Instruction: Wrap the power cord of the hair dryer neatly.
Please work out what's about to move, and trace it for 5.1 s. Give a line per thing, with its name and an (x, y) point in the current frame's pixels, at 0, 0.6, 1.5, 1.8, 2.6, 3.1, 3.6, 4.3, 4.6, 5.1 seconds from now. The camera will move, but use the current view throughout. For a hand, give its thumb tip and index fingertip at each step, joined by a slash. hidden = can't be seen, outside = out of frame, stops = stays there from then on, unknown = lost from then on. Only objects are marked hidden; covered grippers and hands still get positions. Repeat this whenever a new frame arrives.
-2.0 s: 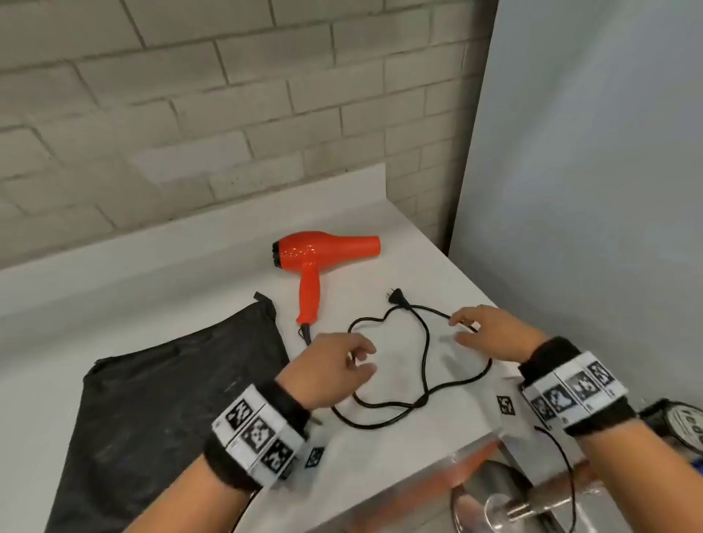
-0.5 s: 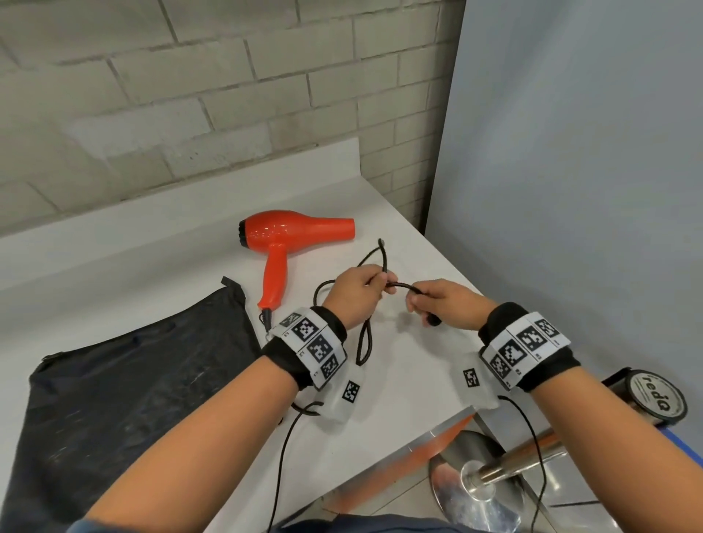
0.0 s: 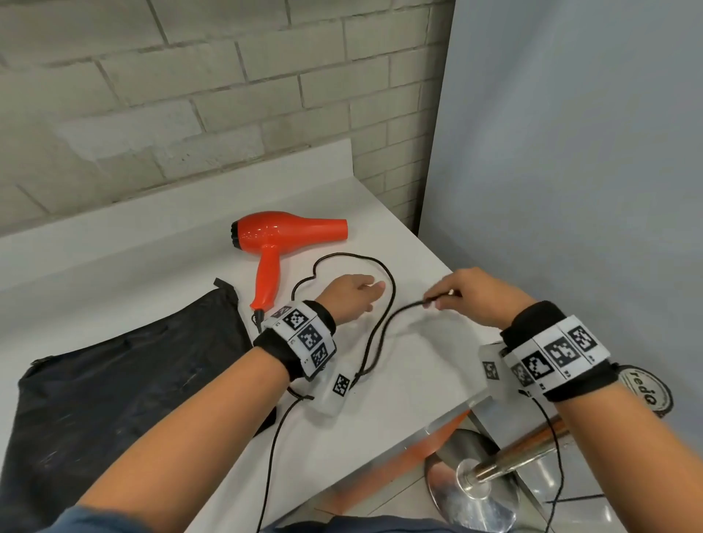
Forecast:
orange hair dryer: (274, 235) (274, 235) (274, 235) (270, 230) (277, 250) (287, 283) (273, 267) (283, 268) (286, 272) (286, 277)
black power cord with plug: (387, 308) (376, 312) (400, 325) (378, 299) (321, 300) (327, 284) (297, 151) (305, 151) (287, 200) (297, 176)
left hand: (384, 283)/(379, 281) (322, 262)/(336, 271) (313, 315)/(322, 303) (275, 288)/(273, 256) (305, 262)/(302, 233) (292, 244)/(290, 224) (286, 131)/(306, 155) (259, 132)/(281, 143) (258, 134)/(279, 128) (286, 136)/(333, 170)
right hand: (434, 302)/(422, 306) (385, 286)/(375, 282) (428, 316)/(439, 304) (319, 303)/(326, 295) (290, 249)/(295, 221) (303, 183)/(301, 192) (288, 153)/(292, 148) (339, 185)/(335, 197) (308, 256)/(299, 236) (299, 150)/(297, 154)

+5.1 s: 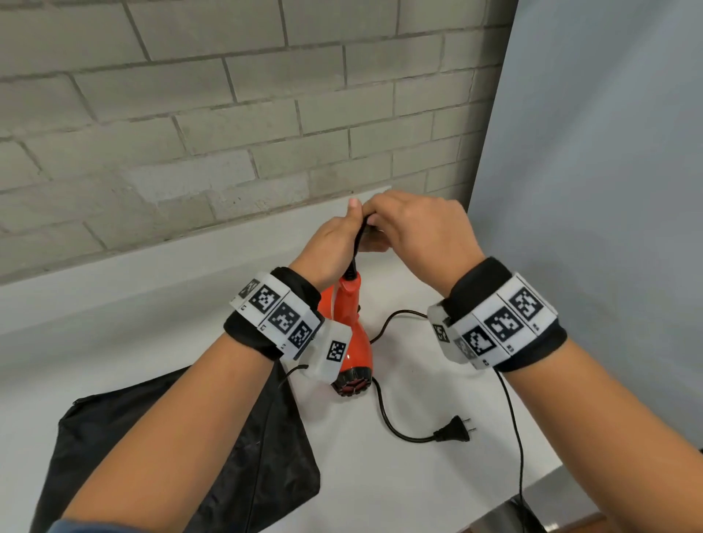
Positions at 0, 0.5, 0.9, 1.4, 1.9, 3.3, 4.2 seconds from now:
black power cord with plug: (361, 233) (366, 250) (369, 242) (343, 246) (374, 242) (342, 243) (365, 238)
left hand: (353, 195)/(397, 228) (361, 211)/(379, 239) (361, 220)/(374, 239) (333, 208)/(349, 203) (367, 203)/(399, 244) (334, 212)/(349, 203) (354, 205)/(378, 233)
right hand: (369, 210)/(363, 213) (366, 208)/(370, 222) (389, 209)/(381, 219) (363, 286)/(371, 287) (370, 207)/(375, 213) (374, 292)/(362, 278) (377, 217)/(363, 232)

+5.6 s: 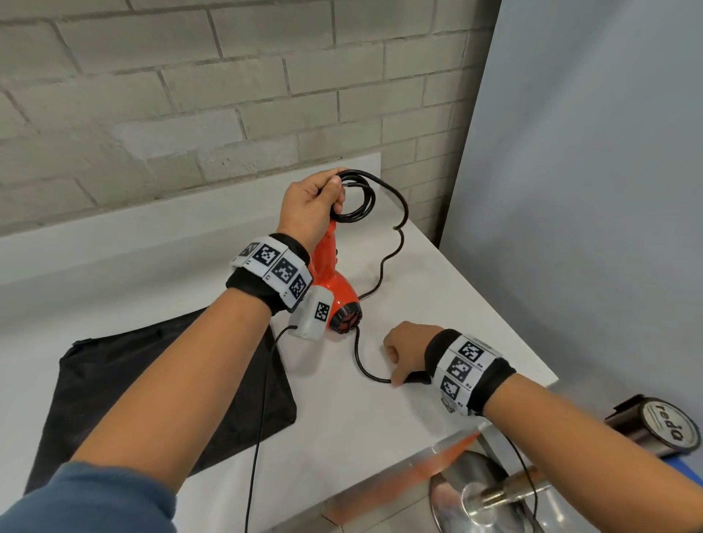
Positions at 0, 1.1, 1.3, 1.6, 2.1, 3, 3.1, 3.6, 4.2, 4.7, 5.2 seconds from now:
orange hair dryer: (335, 289) (333, 282) (329, 278) (332, 278) (323, 276) (323, 280) (321, 279) (319, 277) (317, 279) stops
black power cord with plug: (357, 198) (358, 192) (354, 191) (362, 191) (340, 191) (340, 201) (334, 200) (329, 190) (323, 198) (323, 198) (323, 206)
left hand: (332, 180)/(346, 175) (334, 175)/(347, 168) (334, 173)/(348, 160) (342, 177)/(358, 164) (319, 173)/(331, 166) (328, 166)/(344, 173) (321, 169)/(334, 174) (311, 164)/(328, 163) (320, 167)/(329, 166) (318, 173)/(326, 170) (317, 188)/(326, 178)
right hand: (392, 383)/(396, 361) (369, 198)/(382, 186) (353, 198)/(358, 192) (363, 189)/(376, 187) (353, 226)/(352, 237) (334, 218)/(328, 220) (348, 216)/(340, 223) (334, 223)/(324, 196) (364, 238)/(345, 219) (319, 204)/(320, 202) (357, 191)/(342, 189)

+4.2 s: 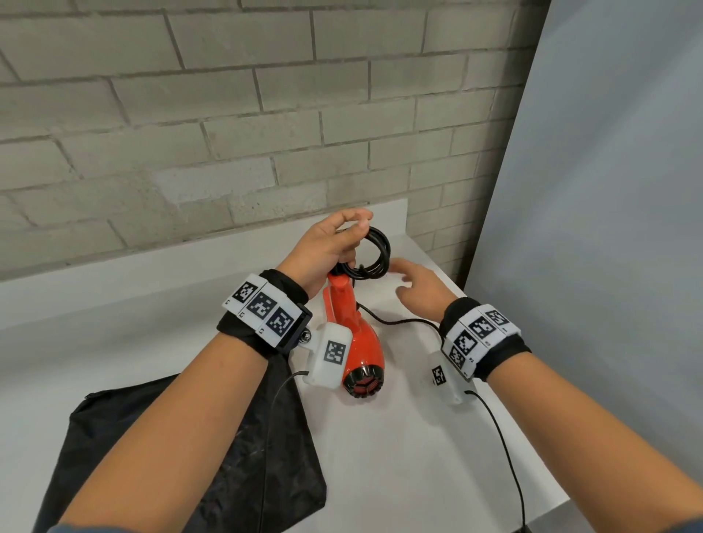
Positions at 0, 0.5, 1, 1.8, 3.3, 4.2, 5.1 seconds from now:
left hand: (365, 223)/(375, 222) (361, 228)/(371, 226) (360, 242)/(371, 234) (360, 244)/(385, 232) (361, 227)/(376, 213) (359, 216)/(381, 221) (363, 221)/(376, 217)
right hand: (401, 291)/(380, 270) (362, 260)/(361, 256) (397, 244)/(380, 241) (396, 228)/(386, 240) (387, 214)/(380, 217) (365, 251)/(358, 231) (434, 365)/(449, 339)

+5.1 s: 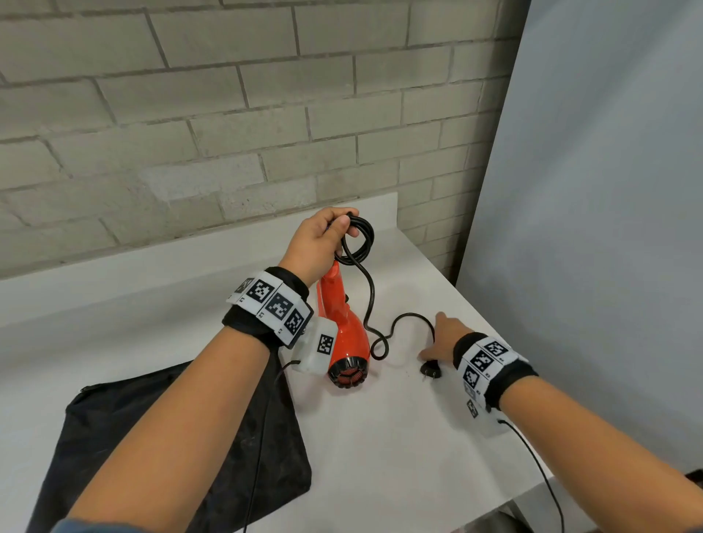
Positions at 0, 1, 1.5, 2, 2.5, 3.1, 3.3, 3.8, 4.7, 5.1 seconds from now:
orange hair dryer: (346, 332) (359, 335) (360, 336) (357, 331) (352, 335) (352, 332) (351, 330) (353, 329) (350, 333) (346, 332)
black power cord with plug: (356, 242) (374, 243) (389, 251) (386, 253) (375, 252) (378, 254) (376, 255) (384, 257) (372, 255) (362, 251)
left hand: (343, 216)/(357, 211) (361, 212)/(376, 218) (385, 222)/(400, 230) (373, 216)/(389, 225) (365, 215)/(380, 223) (373, 218)/(382, 224) (378, 230)/(383, 224) (389, 235)/(396, 231) (368, 224)/(383, 234) (364, 232)/(373, 227)
right hand: (419, 355)/(435, 330) (397, 247)/(399, 241) (396, 239)/(390, 221) (440, 317)/(438, 322) (368, 273)/(361, 261) (378, 265)/(364, 254) (384, 260)/(375, 272) (423, 251)/(410, 252) (414, 244)/(407, 249) (379, 259)/(365, 264)

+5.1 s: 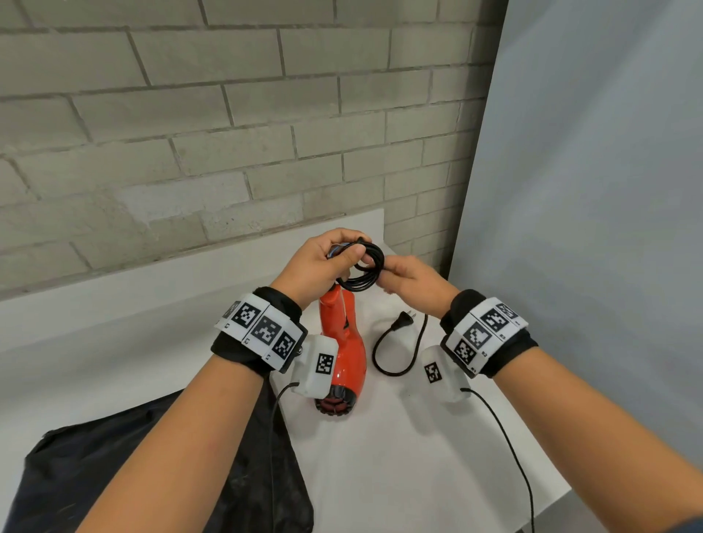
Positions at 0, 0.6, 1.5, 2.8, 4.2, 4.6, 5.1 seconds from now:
black power cord with plug: (359, 266) (364, 268) (347, 257) (363, 256) (361, 259) (363, 262) (348, 259)
left hand: (361, 246)/(371, 240) (367, 244)/(385, 232) (338, 230)/(349, 220) (351, 223)/(366, 222) (348, 229)/(364, 209) (352, 229)/(371, 222) (342, 235)/(356, 229)
right hand: (376, 274)/(363, 279) (390, 216)/(376, 228) (404, 280)/(390, 294) (384, 257)/(379, 249) (394, 310)/(391, 288) (358, 283)/(349, 287) (351, 287)/(338, 269)

